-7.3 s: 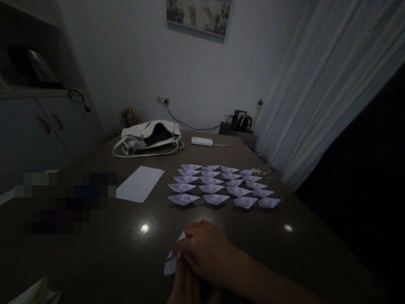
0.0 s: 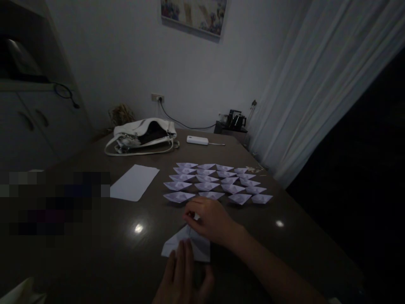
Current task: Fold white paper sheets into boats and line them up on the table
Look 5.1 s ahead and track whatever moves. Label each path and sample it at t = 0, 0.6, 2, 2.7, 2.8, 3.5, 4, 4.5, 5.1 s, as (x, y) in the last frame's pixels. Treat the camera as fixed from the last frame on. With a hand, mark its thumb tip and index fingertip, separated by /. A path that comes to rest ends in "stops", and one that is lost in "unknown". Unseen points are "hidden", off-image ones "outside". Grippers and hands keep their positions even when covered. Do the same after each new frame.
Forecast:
partly folded white paper sheet: (189, 245) (194, 240) (193, 238) (196, 242) (195, 240) (189, 236) (189, 236) (186, 234) (182, 242)
right hand: (185, 219)/(184, 220) (197, 226)/(189, 228) (198, 228)/(198, 224) (194, 221)/(195, 220) (192, 221)/(193, 220) (183, 226)/(184, 222) (185, 222)/(184, 219) (182, 221)/(180, 221) (175, 232)/(177, 224)

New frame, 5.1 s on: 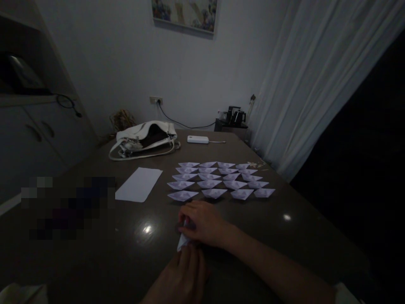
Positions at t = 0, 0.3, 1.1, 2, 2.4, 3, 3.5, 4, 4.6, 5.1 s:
right hand: (181, 229)/(182, 221) (186, 221)/(185, 218) (177, 247)/(183, 236) (180, 239)/(185, 234) (188, 220)/(189, 219) (181, 239)/(185, 235) (181, 238)/(186, 234) (183, 231)/(186, 229) (188, 222)/(188, 222) (189, 222)/(189, 222)

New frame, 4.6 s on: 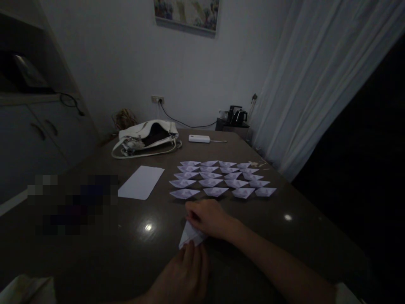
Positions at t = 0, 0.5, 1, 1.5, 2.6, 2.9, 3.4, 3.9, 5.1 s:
right hand: (189, 220)/(190, 220) (190, 220)/(190, 220) (188, 224)/(189, 224) (186, 228)/(189, 226) (200, 204)/(201, 203) (200, 208)/(206, 207) (199, 209)/(203, 208) (200, 210)/(200, 205) (201, 210)/(197, 209)

